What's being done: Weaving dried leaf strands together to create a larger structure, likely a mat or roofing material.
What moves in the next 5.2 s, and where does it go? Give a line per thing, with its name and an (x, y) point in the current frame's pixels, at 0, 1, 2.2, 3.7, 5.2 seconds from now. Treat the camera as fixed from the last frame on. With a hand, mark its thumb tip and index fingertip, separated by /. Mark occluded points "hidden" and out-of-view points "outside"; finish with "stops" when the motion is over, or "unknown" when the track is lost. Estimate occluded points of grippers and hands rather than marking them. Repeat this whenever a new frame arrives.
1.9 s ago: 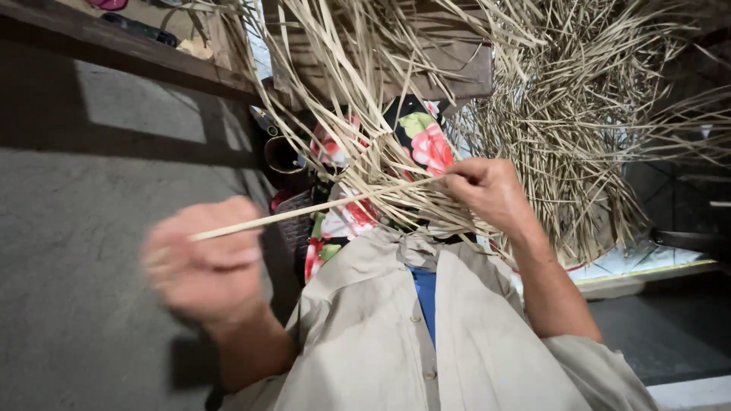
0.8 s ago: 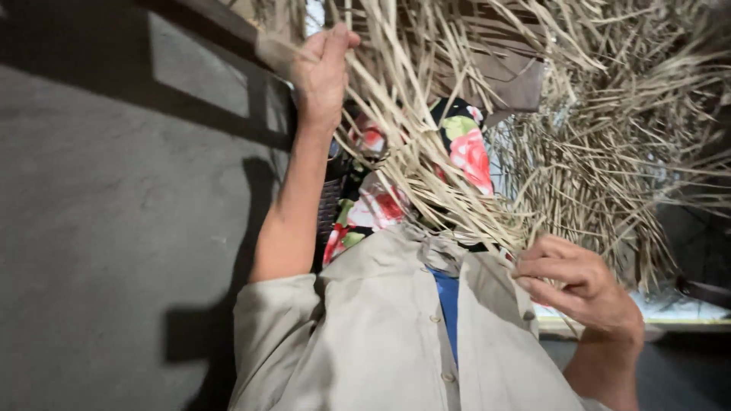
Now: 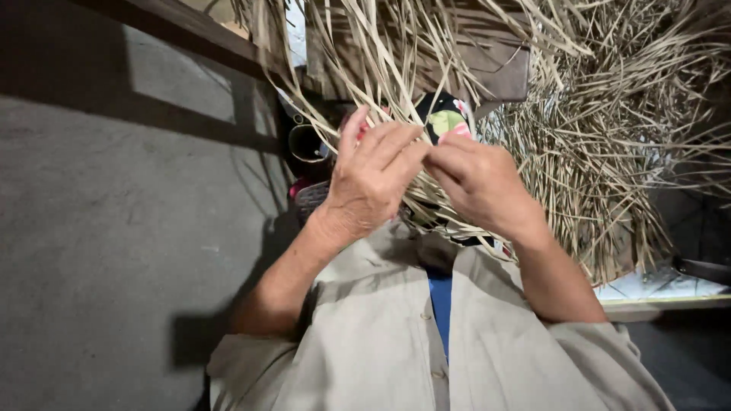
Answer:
woven dried leaf piece: (417, 188) (417, 188) (384, 173) stops
single dried leaf strand: (343, 146) (305, 175) hidden hidden hidden
left hand: (421, 155)/(425, 138) (375, 156)/(373, 155) (355, 166)/(360, 157) (366, 156)/(367, 160) (374, 160)/(373, 160)
right hand: (432, 166)/(424, 162) (412, 167)/(415, 153) (362, 155)/(362, 152) (384, 175)/(388, 173) (371, 155)/(365, 151)

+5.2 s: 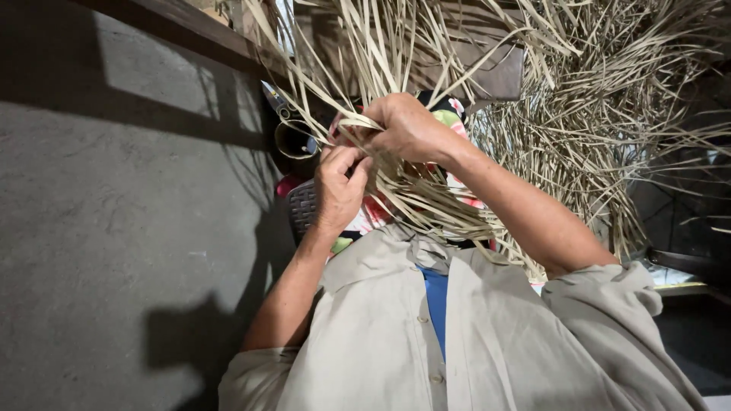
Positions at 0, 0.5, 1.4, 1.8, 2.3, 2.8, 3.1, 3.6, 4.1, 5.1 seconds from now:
right hand: (368, 156)/(362, 152) (375, 183)/(377, 174) (389, 181)/(388, 182) (377, 155)/(372, 155) (382, 145)/(373, 142) (377, 171)/(368, 155) (372, 159)/(384, 150) (390, 170)/(407, 169) (391, 174)/(389, 172) (375, 158)/(377, 146)

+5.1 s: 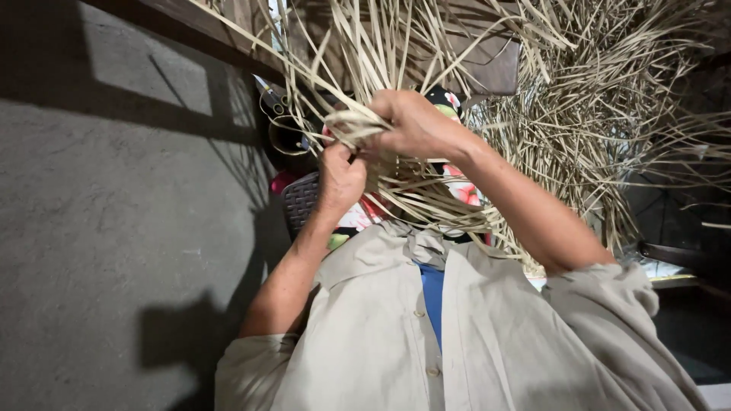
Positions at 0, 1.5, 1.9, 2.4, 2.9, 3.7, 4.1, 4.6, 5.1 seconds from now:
left hand: (366, 151)/(366, 158) (381, 141)/(376, 132) (366, 146)/(375, 134) (377, 150)/(379, 144) (372, 142)/(380, 140) (286, 69)/(300, 92) (377, 136)/(355, 153) (279, 75)/(301, 107) (229, 160)/(209, 163)
right hand: (370, 154)/(372, 141) (376, 142)/(375, 146) (381, 131)/(397, 127) (403, 186)/(411, 151) (401, 173)/(413, 136) (417, 193)/(423, 191) (411, 196)/(424, 198) (487, 157)/(481, 161) (482, 122)/(485, 112)

